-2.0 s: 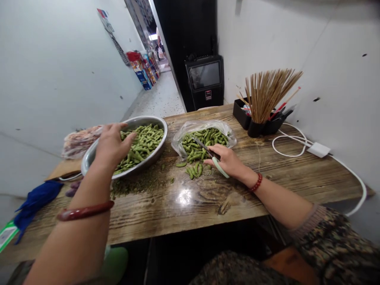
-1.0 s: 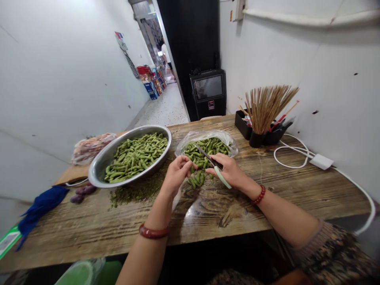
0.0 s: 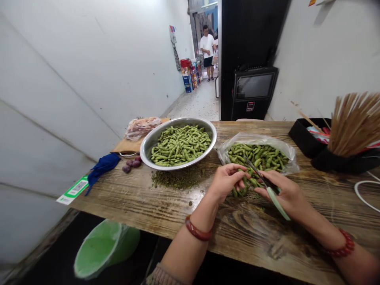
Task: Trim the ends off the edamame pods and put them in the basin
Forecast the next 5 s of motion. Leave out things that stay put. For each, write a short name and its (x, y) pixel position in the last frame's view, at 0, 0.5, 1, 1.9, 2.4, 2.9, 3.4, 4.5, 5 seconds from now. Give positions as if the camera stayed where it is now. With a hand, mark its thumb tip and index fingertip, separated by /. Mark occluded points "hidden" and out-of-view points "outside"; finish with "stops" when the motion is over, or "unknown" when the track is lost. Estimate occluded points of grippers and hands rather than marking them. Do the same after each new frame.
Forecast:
scissors with pale green handles: (264, 184) (261, 178) (263, 178) (261, 177) (262, 180) (265, 175) (262, 179) (266, 175) (265, 175)
green edamame pod: (244, 173) (244, 170) (246, 169) (247, 172) (247, 173) (243, 163) (246, 167) hidden hidden
left hand: (248, 173)/(247, 171) (249, 172)/(247, 167) (251, 172)/(245, 169) (251, 175)/(253, 175) (250, 175)/(252, 174) (243, 166)/(239, 163) (250, 171)/(244, 168) (241, 181)/(236, 180) (242, 180)/(239, 178)
right hand: (258, 190)/(255, 173) (255, 187)/(253, 171) (254, 189)/(253, 169) (254, 193)/(253, 169) (256, 190)/(253, 171) (256, 187)/(257, 165) (253, 193)/(253, 169) (258, 184)/(257, 169) (257, 185)/(256, 170)

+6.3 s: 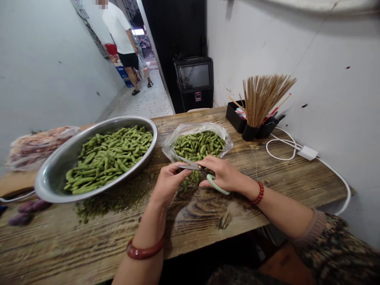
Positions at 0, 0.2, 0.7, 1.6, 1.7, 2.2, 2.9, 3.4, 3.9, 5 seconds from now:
green edamame pod: (186, 169) (187, 170) (187, 170) (184, 162) (185, 162) (187, 164) (172, 173) hidden hidden hidden
green edamame pod: hidden hidden hidden hidden hidden hidden (185, 185) (187, 179) (186, 165) (190, 168)
left hand: (193, 171)/(193, 167) (195, 172)/(196, 169) (195, 173)/(196, 171) (186, 165)/(182, 164) (188, 165)/(184, 164) (192, 166)/(187, 166) (178, 164)/(177, 166) (191, 184)/(184, 186) (186, 166)/(186, 168) (192, 170)/(193, 171)
right hand: (201, 187)/(195, 166) (201, 188)/(195, 166) (202, 187)/(195, 168) (199, 185)/(196, 163) (199, 187)/(196, 163) (199, 187)/(196, 165) (201, 178)/(199, 164) (202, 176)/(200, 161) (201, 179)/(199, 163) (200, 187)/(197, 169)

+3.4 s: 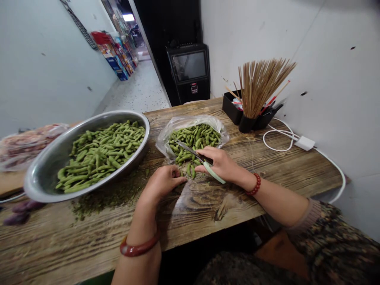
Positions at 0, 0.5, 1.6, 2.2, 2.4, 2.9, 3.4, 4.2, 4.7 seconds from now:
green edamame pod: (181, 174) (178, 161) (182, 164) (177, 157) (177, 158) (176, 159) (179, 159) hidden hidden
green edamame pod: hidden hidden hidden hidden hidden hidden hidden (190, 167) (180, 157)
left hand: (185, 179)/(179, 181) (179, 162)/(179, 163) (186, 165)/(187, 166) (176, 159)/(175, 157) (176, 160)/(174, 157) (178, 161)/(175, 158) (178, 161)/(175, 157) (192, 169)/(189, 169) (182, 161)/(180, 161)
right hand: (196, 170)/(194, 155) (195, 173)/(192, 157) (194, 182)/(191, 164) (194, 177)/(191, 155) (195, 179)/(191, 156) (195, 180)/(191, 158) (194, 178)/(191, 163) (195, 169)/(194, 156) (195, 170)/(194, 155)

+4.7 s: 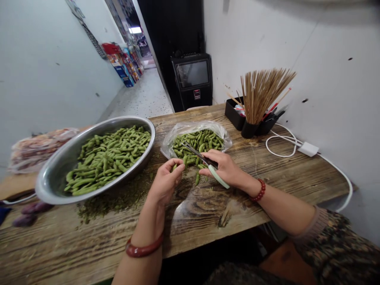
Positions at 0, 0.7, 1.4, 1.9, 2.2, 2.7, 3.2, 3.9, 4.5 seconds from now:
scissors with pale green handles: (205, 162) (202, 168) (202, 168) (203, 169) (203, 164) (203, 166) (203, 167) (206, 161) (206, 161)
green edamame pod: (197, 179) (197, 179) (197, 179) (197, 179) (197, 179) (197, 179) (197, 179) (197, 179) (195, 170)
left hand: (187, 165)/(185, 165) (187, 166)/(185, 162) (189, 167)/(186, 164) (189, 167)/(186, 165) (187, 165)/(184, 163) (178, 162)/(174, 160) (183, 164)/(178, 161) (192, 167)/(191, 169) (195, 172)/(193, 172)
right hand: (200, 174)/(198, 160) (200, 182)/(194, 163) (199, 184)/(193, 164) (199, 183)/(193, 166) (199, 179)/(196, 164) (199, 184)/(196, 162) (198, 183)/(195, 164) (200, 173)/(198, 159) (200, 172)/(198, 158)

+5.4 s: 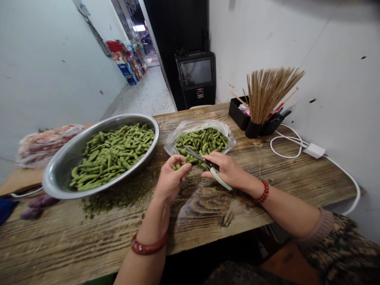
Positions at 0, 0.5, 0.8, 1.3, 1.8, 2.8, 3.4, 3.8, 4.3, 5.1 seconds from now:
green edamame pod: (188, 162) (189, 163) (190, 163) (191, 164) (190, 160) (187, 159) (172, 164) hidden hidden hidden
left hand: (193, 164)/(186, 162) (193, 163)/(191, 161) (195, 164)/(194, 162) (196, 164)/(195, 164) (192, 163)/(189, 161) (189, 162)/(185, 159) (172, 156)/(171, 159) (190, 164)/(191, 161) (191, 165)/(191, 166) (192, 163)/(190, 160)

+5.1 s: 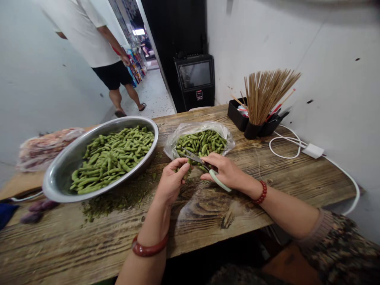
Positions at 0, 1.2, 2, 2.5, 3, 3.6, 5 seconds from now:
scissors with pale green handles: (207, 165) (208, 164) (207, 166) (210, 160) (212, 160) (222, 148) (222, 148)
green edamame pod: (188, 162) (184, 160) (185, 160) (168, 168) hidden hidden hidden
left hand: (191, 165)/(190, 162) (183, 161)/(180, 160) (185, 163)/(182, 161) (167, 157)/(164, 161) (131, 142)/(125, 139) (184, 159)/(188, 157) (215, 203)/(210, 177)
right hand: (203, 179)/(198, 162) (202, 178)/(200, 159) (201, 180)/(199, 165) (203, 171)/(202, 158) (205, 170)/(203, 156) (212, 153)/(211, 142) (213, 151)/(212, 141)

